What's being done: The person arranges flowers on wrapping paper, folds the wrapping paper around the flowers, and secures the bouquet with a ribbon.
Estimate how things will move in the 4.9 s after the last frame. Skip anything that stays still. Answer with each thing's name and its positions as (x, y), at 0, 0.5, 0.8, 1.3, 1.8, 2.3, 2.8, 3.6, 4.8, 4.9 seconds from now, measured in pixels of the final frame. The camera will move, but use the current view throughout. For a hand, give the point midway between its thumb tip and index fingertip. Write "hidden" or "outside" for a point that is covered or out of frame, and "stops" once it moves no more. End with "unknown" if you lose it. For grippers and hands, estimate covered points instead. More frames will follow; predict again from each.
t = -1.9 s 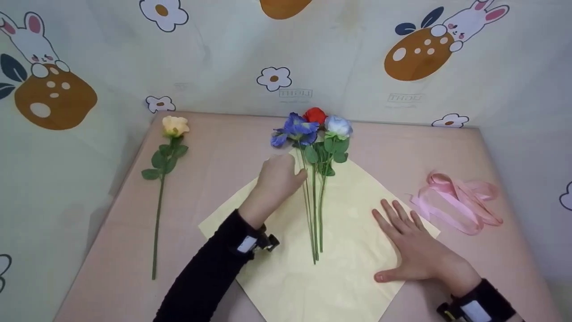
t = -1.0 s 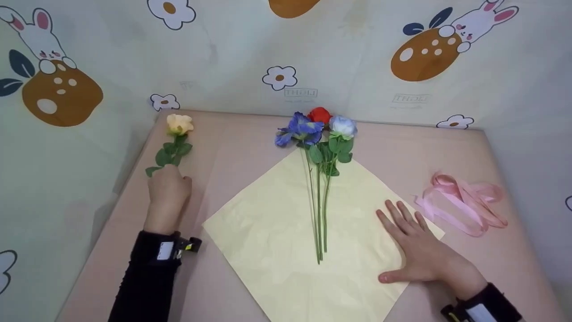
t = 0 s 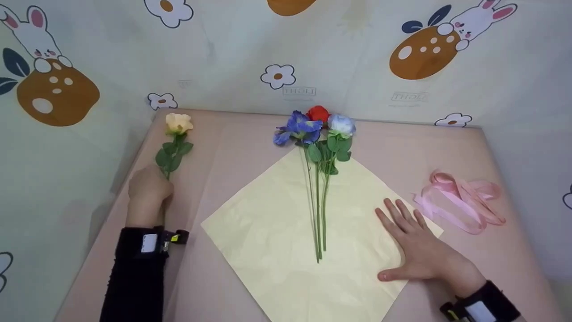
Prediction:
peach rose with green stem: (172, 159) (192, 133) (226, 128) (263, 120) (302, 127) (314, 146) stops
left hand: (163, 191) (192, 166) (225, 160) (270, 151) (298, 158) (310, 167) (315, 180) (312, 175) (288, 191) (285, 203)

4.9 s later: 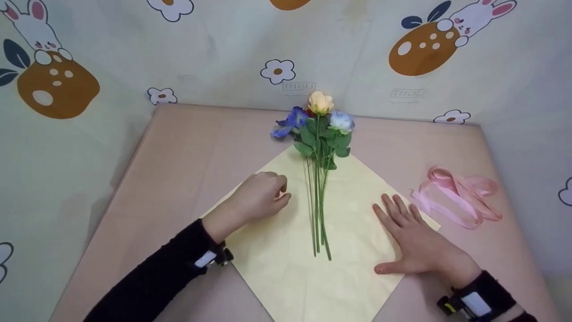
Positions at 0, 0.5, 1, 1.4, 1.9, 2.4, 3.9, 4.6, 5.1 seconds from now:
left hand: (283, 197) (276, 246) (269, 268) (268, 269) (268, 258) (270, 258) (265, 235) (306, 248) (309, 247)
right hand: (371, 238) (370, 268) (370, 280) (371, 280) (369, 273) (370, 270) (370, 247) (336, 253) (327, 251)

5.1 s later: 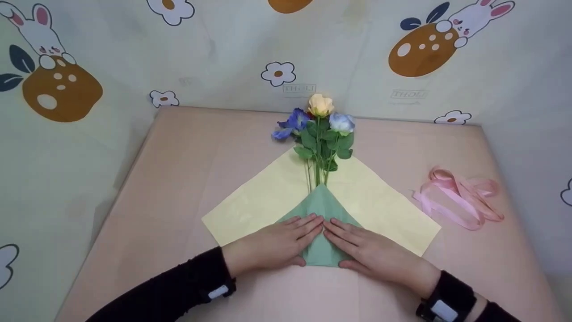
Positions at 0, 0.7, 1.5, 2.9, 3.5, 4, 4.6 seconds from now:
left hand: (310, 249) (278, 245) (265, 241) unknown
right hand: (329, 252) (358, 260) (370, 261) (380, 259) (363, 246) (331, 249) (323, 254)

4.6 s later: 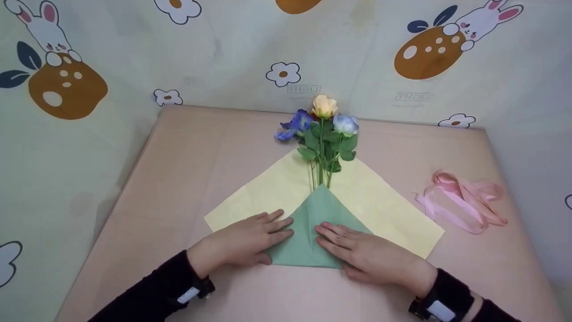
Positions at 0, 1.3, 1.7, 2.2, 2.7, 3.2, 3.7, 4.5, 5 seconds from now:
yellow and green wrapping paper: (324, 222) (327, 217) (331, 213) (336, 212) stops
left hand: (279, 249) (256, 232) (284, 214) (311, 214) (321, 212) (315, 219) stops
right hand: (326, 256) (313, 261) (312, 262) (321, 260) (334, 248) (328, 248) (336, 253) (328, 257) (324, 262)

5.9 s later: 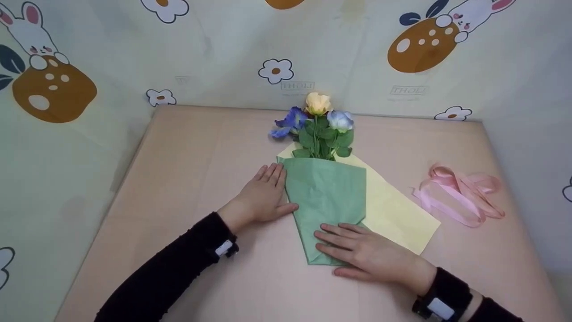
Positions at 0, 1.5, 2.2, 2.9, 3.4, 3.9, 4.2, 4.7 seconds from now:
left hand: (288, 189) (307, 204) (320, 222) (302, 196) (291, 177) (306, 219) unknown
right hand: (322, 262) (325, 268) (321, 266) (319, 273) (320, 274) (322, 274) (328, 274) (320, 262)

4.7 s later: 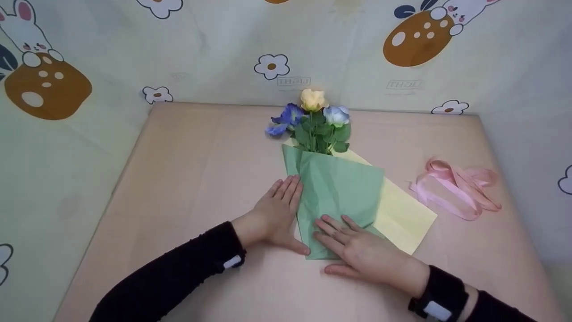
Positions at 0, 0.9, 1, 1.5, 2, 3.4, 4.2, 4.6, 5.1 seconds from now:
left hand: (303, 220) (306, 201) (301, 190) (295, 176) (302, 216) (319, 205) (304, 174) (316, 187) (305, 172)
right hand: (317, 256) (316, 257) (315, 257) (315, 258) (317, 255) (324, 203) unknown

